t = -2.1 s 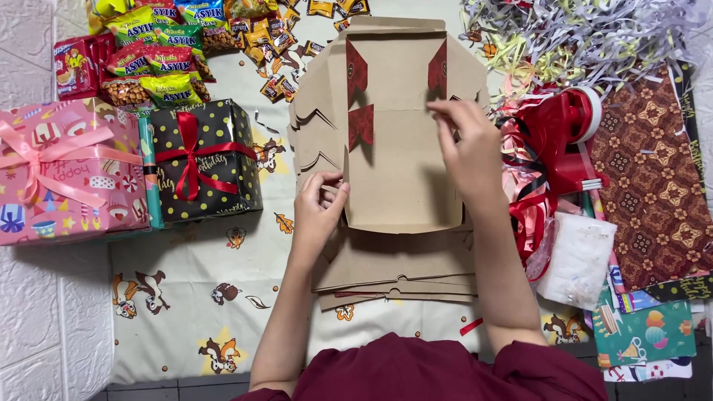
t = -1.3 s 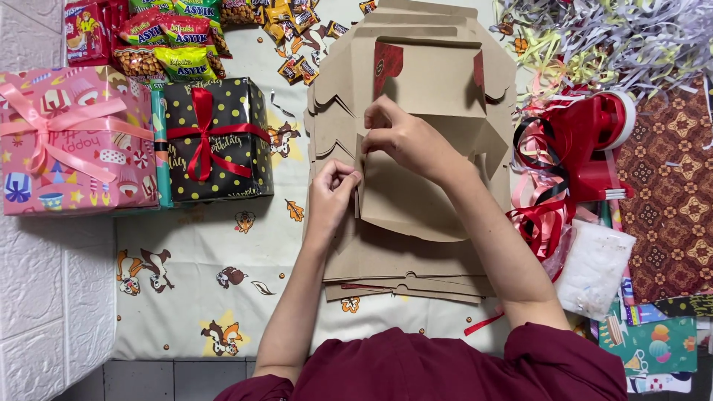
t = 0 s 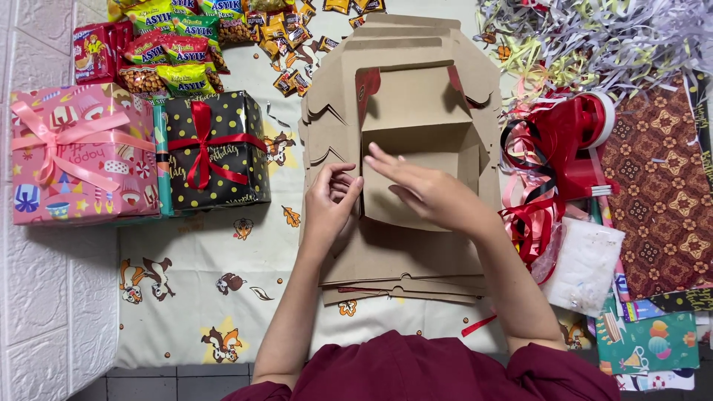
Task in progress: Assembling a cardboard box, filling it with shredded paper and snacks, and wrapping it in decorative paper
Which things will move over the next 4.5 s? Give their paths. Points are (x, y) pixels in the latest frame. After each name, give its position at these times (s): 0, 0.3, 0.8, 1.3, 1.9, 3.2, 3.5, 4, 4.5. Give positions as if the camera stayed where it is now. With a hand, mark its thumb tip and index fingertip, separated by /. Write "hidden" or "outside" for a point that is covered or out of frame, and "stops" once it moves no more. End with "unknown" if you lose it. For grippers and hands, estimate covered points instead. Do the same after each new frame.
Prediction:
left hand: (360, 179)/(352, 167) (364, 179)/(357, 164) (491, 140)/(523, 139) (455, 122)/(459, 129) (451, 142)/(457, 140) (464, 157)/(460, 150) (469, 160)/(470, 151) (470, 170)/(472, 163) (343, 122)/(351, 107)
right hand: (392, 189)/(366, 162) (494, 164)/(519, 134) (471, 188)/(478, 176) (483, 194)/(485, 188) (481, 189)/(482, 177) (473, 186)/(472, 175) (469, 185)/(470, 174) (464, 181)/(471, 173) (470, 169)/(478, 148)

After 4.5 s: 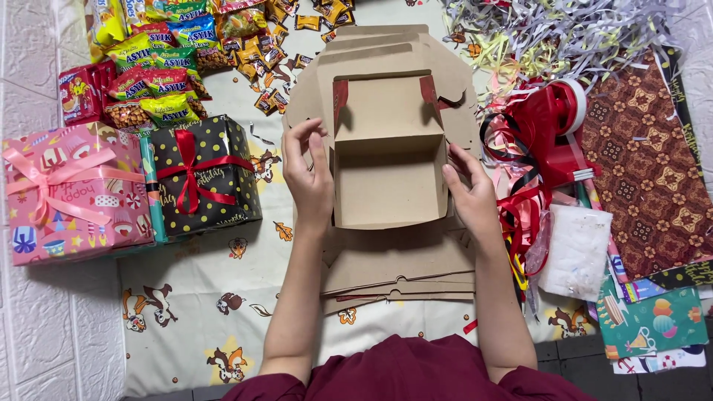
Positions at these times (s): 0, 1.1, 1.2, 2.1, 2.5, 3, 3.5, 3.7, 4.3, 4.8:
left hand: (313, 135)/(319, 119) (347, 187)/(328, 140) (348, 186)/(328, 140) (352, 188)/(333, 140) (387, 185)/(397, 174) (393, 186)/(395, 184) (457, 120)/(474, 109) (524, 102)/(539, 95) (558, 48)/outside outside
right hand: (447, 166)/(453, 145) (445, 181)/(445, 133) (444, 180)/(445, 135) (446, 178)/(447, 134) (446, 177)/(447, 133) (437, 176)/(444, 132) (545, 84)/(546, 63) (581, 44)/(632, 1) outside outside

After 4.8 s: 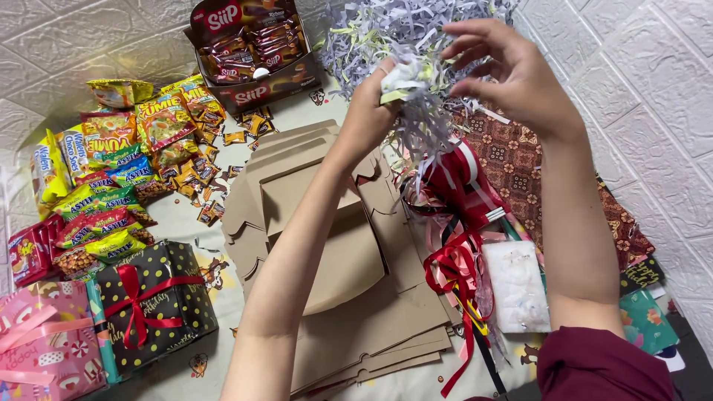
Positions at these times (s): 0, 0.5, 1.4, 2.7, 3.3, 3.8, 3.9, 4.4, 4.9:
handful of lilac and yellow shredded paper: (414, 95) (259, 183) (327, 253) (326, 258) (329, 258) (333, 258) (330, 259) (328, 260) (333, 256)
left hand: (405, 93)/(412, 61) (178, 158)/(196, 139) (274, 270)/(267, 250) (261, 289)/(267, 280) (262, 286)/(270, 276) (283, 286)/(290, 274) (284, 287)/(291, 275) (295, 287)/(303, 269) (330, 275)/(326, 267)
right hand: (448, 93)/(446, 30) (376, 282)/(372, 280) (346, 263)/(326, 246) (368, 283)/(322, 263) (306, 353)/(282, 345) (348, 230)/(337, 233) (340, 230)/(328, 225) (344, 281)/(339, 281) (339, 272)/(330, 270)

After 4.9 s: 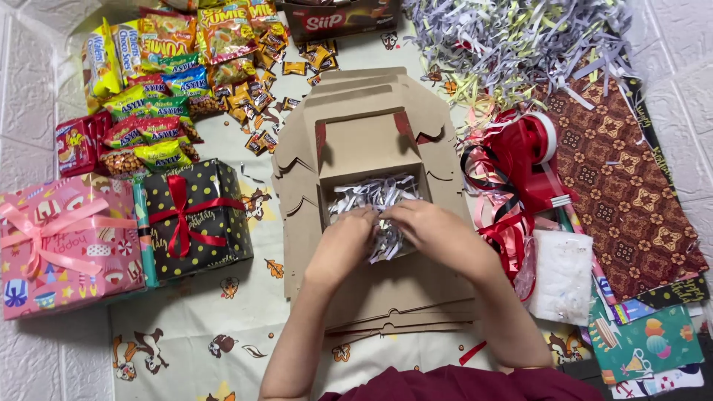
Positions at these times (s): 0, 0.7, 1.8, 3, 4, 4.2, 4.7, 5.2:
handful of yellow and lilac shredded paper: hidden (529, 67) (585, 167) (374, 209) (375, 223) (383, 219) (386, 212) (369, 224)
left hand: (376, 228)/(372, 219) (385, 230)/(387, 225) (423, 167)/(437, 161) (344, 238)/(354, 235) (359, 224)/(359, 201) (362, 206)/(359, 193) (357, 216)/(359, 212) (338, 214)/(349, 207)
right hand: (398, 224)/(388, 222) (527, 71)/(527, 65) (676, 172)/outside (374, 232)/(370, 208) (400, 226)/(381, 215) (348, 297)/(332, 301) (350, 251)/(366, 250) (388, 219)/(374, 210)

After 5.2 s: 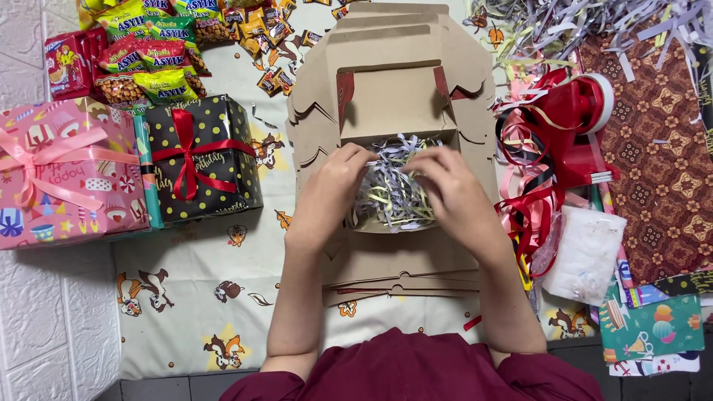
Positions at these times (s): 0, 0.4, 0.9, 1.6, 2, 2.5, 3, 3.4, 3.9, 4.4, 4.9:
handful of yellow and lilac shredded paper: (396, 184) (413, 177) (407, 187) (404, 185) (398, 196) (381, 210) stops
yellow Walens Choco Soes packet: outside outside outside outside outside outside outside outside outside outside (457, 129)
left hand: (362, 170)/(375, 163) (384, 180)/(388, 176) (402, 192)/(405, 176) (405, 204)/(407, 178) (380, 195)/(385, 186) (352, 218)/(360, 200) (276, 188)/(291, 168) (246, 172)/(249, 168) (175, 158)/(183, 170) (174, 158)/(190, 170) (282, 181)/(288, 177)
right hand: (417, 181)/(403, 170) (396, 215)/(374, 195) (446, 162)/(423, 147) (430, 202)/(424, 197) (415, 200)/(404, 181) (440, 220)/(428, 182) (373, 189)/(347, 161) outside outside outside (505, 131)/(552, 66)

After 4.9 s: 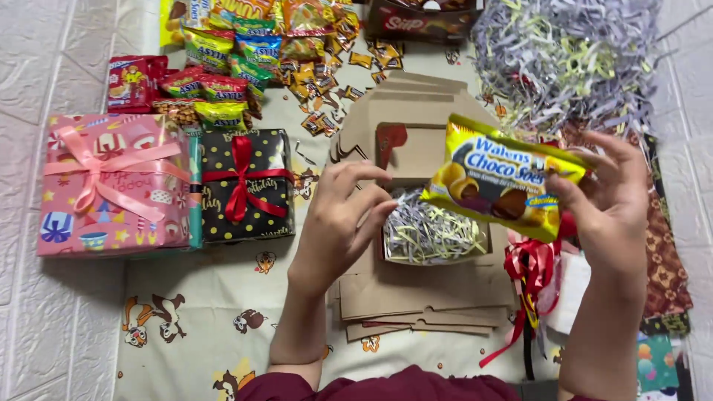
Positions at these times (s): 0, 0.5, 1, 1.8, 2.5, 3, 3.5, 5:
yellow Walens Choco Soes packet: (501, 178) (432, 216) (427, 216) stops
orange and yellow Yumie snack packet: (309, 14) (309, 14) (309, 14) (309, 14) (309, 14) (309, 14) (303, 9) (474, 230)
left hand: (392, 203)/(384, 202) (392, 239)/(382, 205) (390, 245)/(387, 209) (384, 228)/(376, 199) (377, 165)/(382, 151) (357, 144)/(363, 140) (339, 132)/(345, 131) (456, 244)/(453, 212)
right hand: (551, 181)/(589, 138) (465, 201)/(465, 183) (420, 231)/(416, 207) (425, 239)/(417, 214) (464, 204)/(457, 178) outside outside (477, 227)/(481, 207)

